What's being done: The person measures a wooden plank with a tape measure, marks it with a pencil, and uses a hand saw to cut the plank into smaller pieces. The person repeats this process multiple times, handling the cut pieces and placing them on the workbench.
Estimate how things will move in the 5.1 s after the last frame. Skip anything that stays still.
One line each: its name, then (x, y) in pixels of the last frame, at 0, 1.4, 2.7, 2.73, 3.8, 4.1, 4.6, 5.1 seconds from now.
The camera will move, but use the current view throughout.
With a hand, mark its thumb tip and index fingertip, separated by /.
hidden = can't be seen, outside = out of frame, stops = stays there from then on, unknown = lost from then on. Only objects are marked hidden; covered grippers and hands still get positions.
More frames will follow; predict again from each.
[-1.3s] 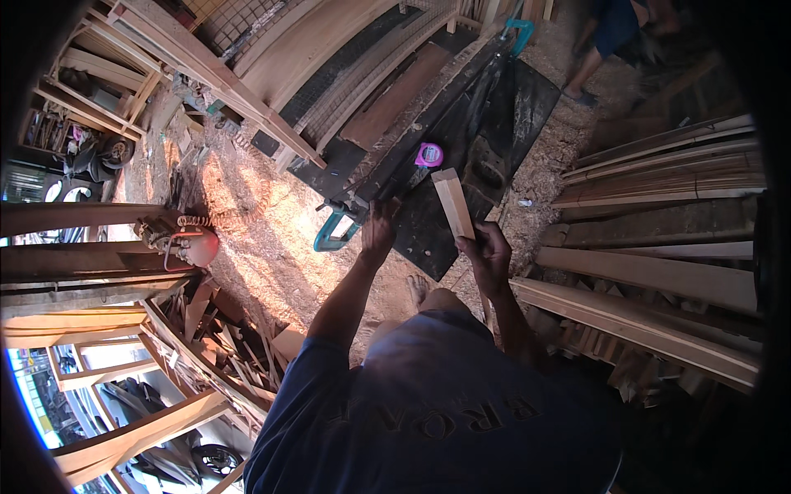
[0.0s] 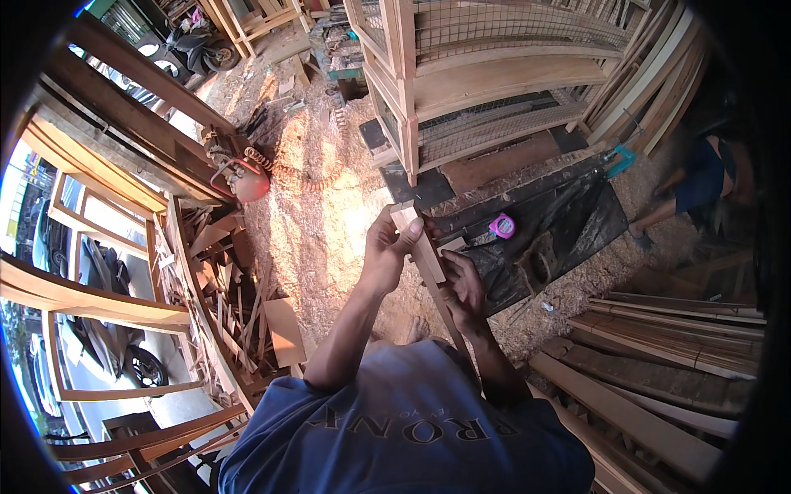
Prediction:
long wooden strip: (438, 287) (402, 283) (386, 281) (386, 281) (387, 290) (393, 308) (380, 315) (342, 311)
short wooden template piece: (418, 241) (381, 248) (364, 251) (365, 252) (364, 258) (354, 261) (340, 264) (312, 269)
dark pencil: hidden hidden hidden hidden hidden hidden (468, 247) (461, 270)
left hand: (419, 222)/(420, 210) (364, 226)/(366, 215) (342, 231)/(339, 225) (342, 232)/(339, 225) (347, 245)/(355, 236) (334, 244)/(341, 244) (320, 243)/(326, 242) (290, 246)/(295, 245)
right hand: (446, 277)/(441, 255) (401, 280)/(404, 259) (383, 283)/(381, 266) (383, 284)/(381, 265) (380, 290)/(380, 269) (411, 271)/(410, 259) (478, 248)/(476, 243) (454, 266)/(459, 257)

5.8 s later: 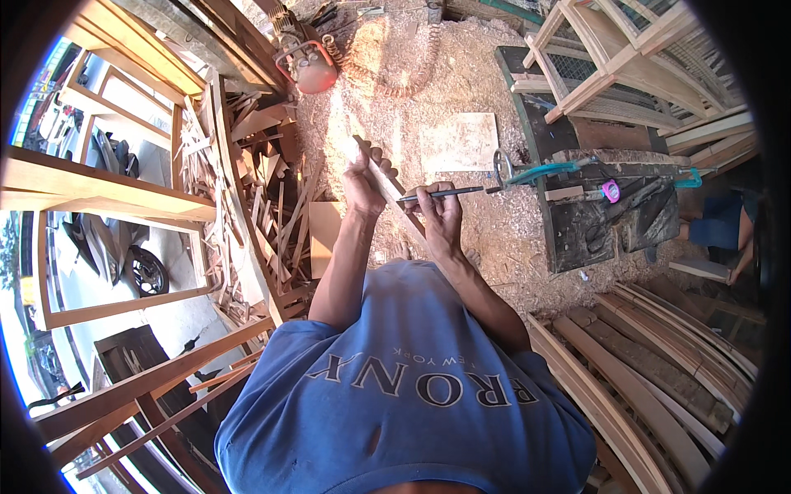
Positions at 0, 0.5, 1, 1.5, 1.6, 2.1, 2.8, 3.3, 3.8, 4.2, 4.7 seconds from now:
long wooden strip: (405, 216) (401, 224) (409, 217) (406, 212) (406, 208) (425, 228) (480, 238) (507, 233) (558, 191) (543, 197) (588, 207)
short wooden template piece: (384, 179) (370, 177) hidden hidden hidden hidden (573, 228) (575, 204) stops
dark pencil: (441, 194) (456, 204) (447, 211) (444, 215) (445, 218) (449, 233) (561, 251) (579, 214) (531, 202) (562, 201) (595, 214)
left hand: (361, 149)/(366, 148) (343, 154)/(355, 150) (348, 144)/(368, 135) (348, 141)/(368, 130) (347, 140)/(368, 129) (353, 139)/(378, 124) (448, 143)/(457, 129) (484, 152)/(464, 121) (532, 100)/(525, 63) (527, 126)/(519, 102) (590, 156)/(579, 152)
right hand: (421, 190)/(424, 191) (437, 195)/(438, 198) (422, 207)/(424, 201) (416, 204)/(417, 200) (420, 205)/(423, 199) (436, 232)/(444, 219) (561, 235)/(563, 240) (571, 217)/(571, 215) (541, 212)/(545, 203) (567, 206)/(574, 196) (589, 210)/(601, 209)

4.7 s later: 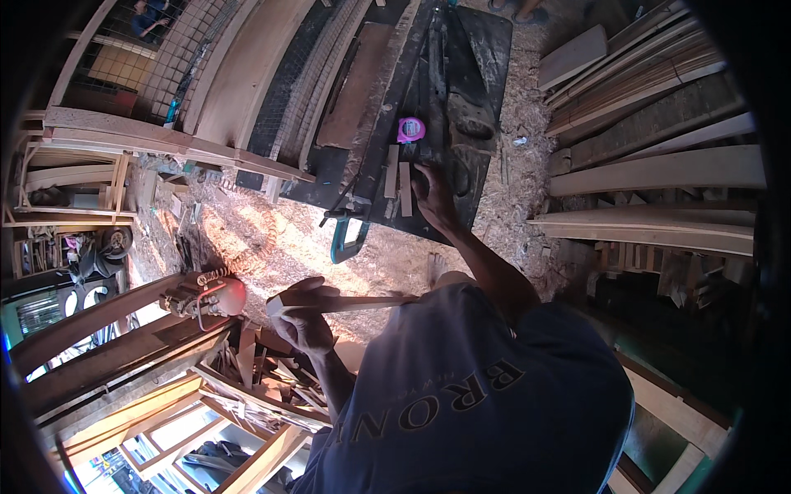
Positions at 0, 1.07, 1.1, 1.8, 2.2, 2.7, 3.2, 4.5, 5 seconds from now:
long wooden strip: (349, 303) (484, 241) (484, 241) (444, 235) (415, 231) (414, 233) (411, 235) (419, 231) (417, 231)
hand saw with wooden handle: (467, 94) (467, 94) (467, 94) (467, 94) (467, 94) (467, 94) (467, 94) (499, 287) (496, 305)
left hand: (284, 314)/(295, 283) (458, 255)/(466, 233) (454, 254)/(463, 234) (425, 245)/(430, 228) (439, 240)/(449, 228) (465, 243)/(463, 239) (472, 239)/(470, 235) (475, 233)/(473, 231) (471, 234)/(476, 232)
right hand: (412, 185)/(418, 166) (563, 239)/(559, 234) (560, 239)/(557, 233) (514, 236)/(504, 234) (495, 230)/(489, 231) (523, 240)/(519, 241) (494, 181)/(499, 162) (489, 355)/(490, 364) (481, 372)/(484, 379)

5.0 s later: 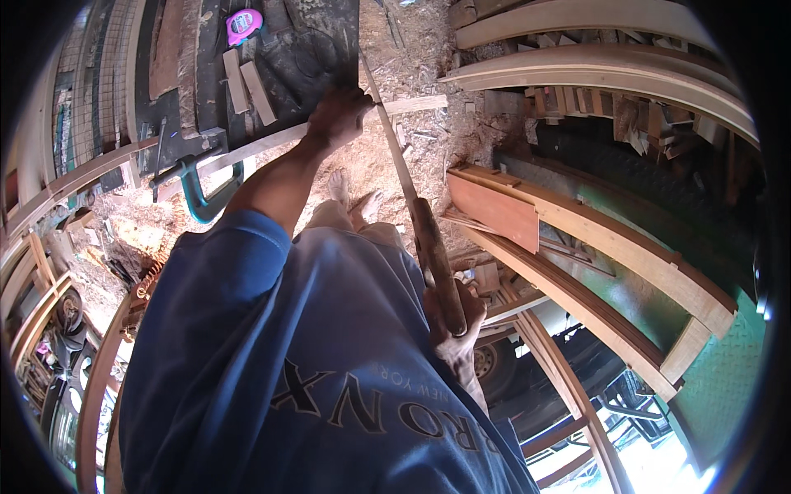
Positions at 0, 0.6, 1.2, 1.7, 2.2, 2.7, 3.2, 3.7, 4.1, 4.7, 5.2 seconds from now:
hand saw with wooden handle: (414, 201) (423, 212) (410, 172) (426, 214) (437, 262) (426, 255) (404, 165) (395, 113) (430, 240) (435, 263) (433, 261)
right hand: (427, 290)/(434, 297) (438, 300)/(445, 302) (424, 266)/(431, 271) (443, 306)/(446, 306) (448, 363)/(451, 342) (436, 349)/(439, 347) (412, 251)/(414, 257) (404, 194)/(408, 206) (448, 340)/(453, 320) (451, 365)/(454, 354) (442, 344)/(443, 330)

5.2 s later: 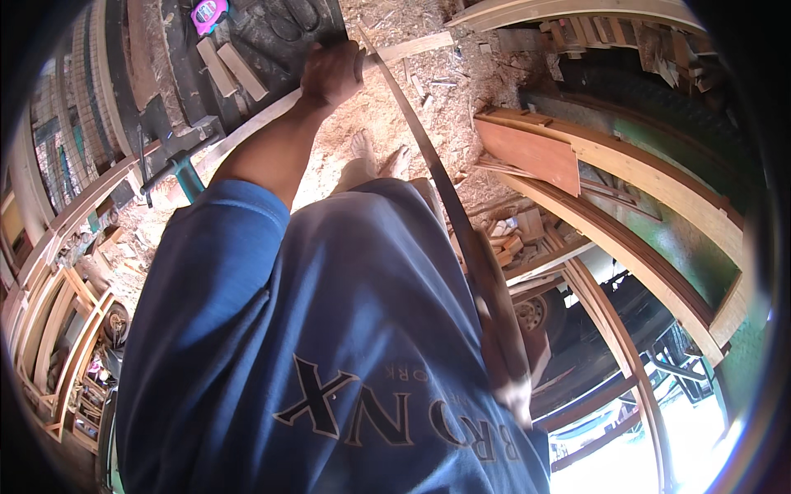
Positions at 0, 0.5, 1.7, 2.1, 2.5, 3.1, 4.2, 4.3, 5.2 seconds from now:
long wooden strip: (279, 107) (277, 105) (280, 107) (278, 104) (277, 109) (281, 108) (261, 118) (260, 119) (266, 125)
hand saw with wooden handle: (457, 216) (477, 245) (432, 158) (420, 115) (458, 215) (462, 219) (421, 148) (444, 170) outside
left hand: (361, 57)/(353, 61) (361, 57)/(352, 60) (364, 54)/(354, 57) (362, 53)/(351, 58) (361, 57)/(354, 57) (362, 57)/(353, 58) (361, 56)/(356, 52) (364, 57)/(357, 53) (376, 80)/(377, 64)
right hand: (480, 313)/(480, 296) (499, 363)/(501, 348) (453, 259)/(454, 252) (451, 217)/(452, 220) (485, 321)/(486, 306) (495, 330)/(497, 308) (440, 202)/(439, 205) (455, 231)/(457, 235) outside

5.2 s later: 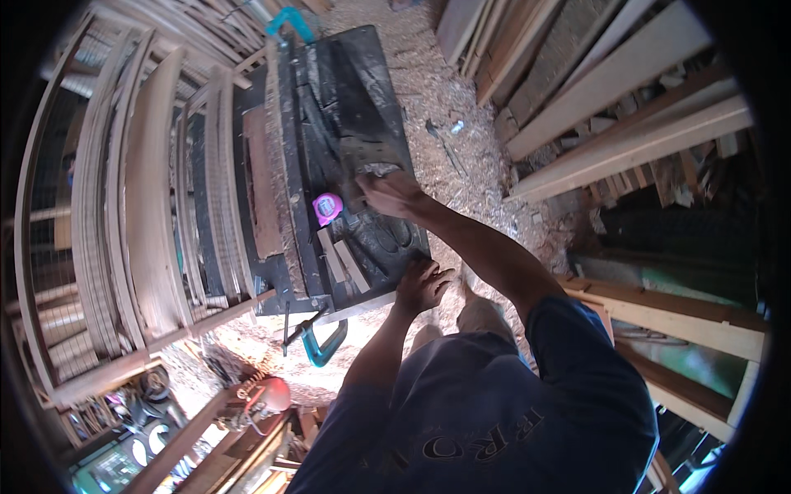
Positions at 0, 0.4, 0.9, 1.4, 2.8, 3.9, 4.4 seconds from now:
short wooden offcut: (470, 233) (470, 233) (470, 233) (476, 234) (431, 318) (440, 285) (426, 260)
left hand: (448, 284)/(450, 271) (434, 297)/(438, 281) (432, 286)/(432, 281) (432, 293)/(433, 288) (400, 322)/(399, 315) (421, 289)/(408, 280) (416, 274)/(409, 264)
right hand: (369, 199)/(369, 183) (439, 205)/(442, 196) (482, 250)/(485, 259) (484, 242)/(484, 240) (455, 292)/(449, 290) (464, 269)/(457, 258) (447, 250)/(441, 229)

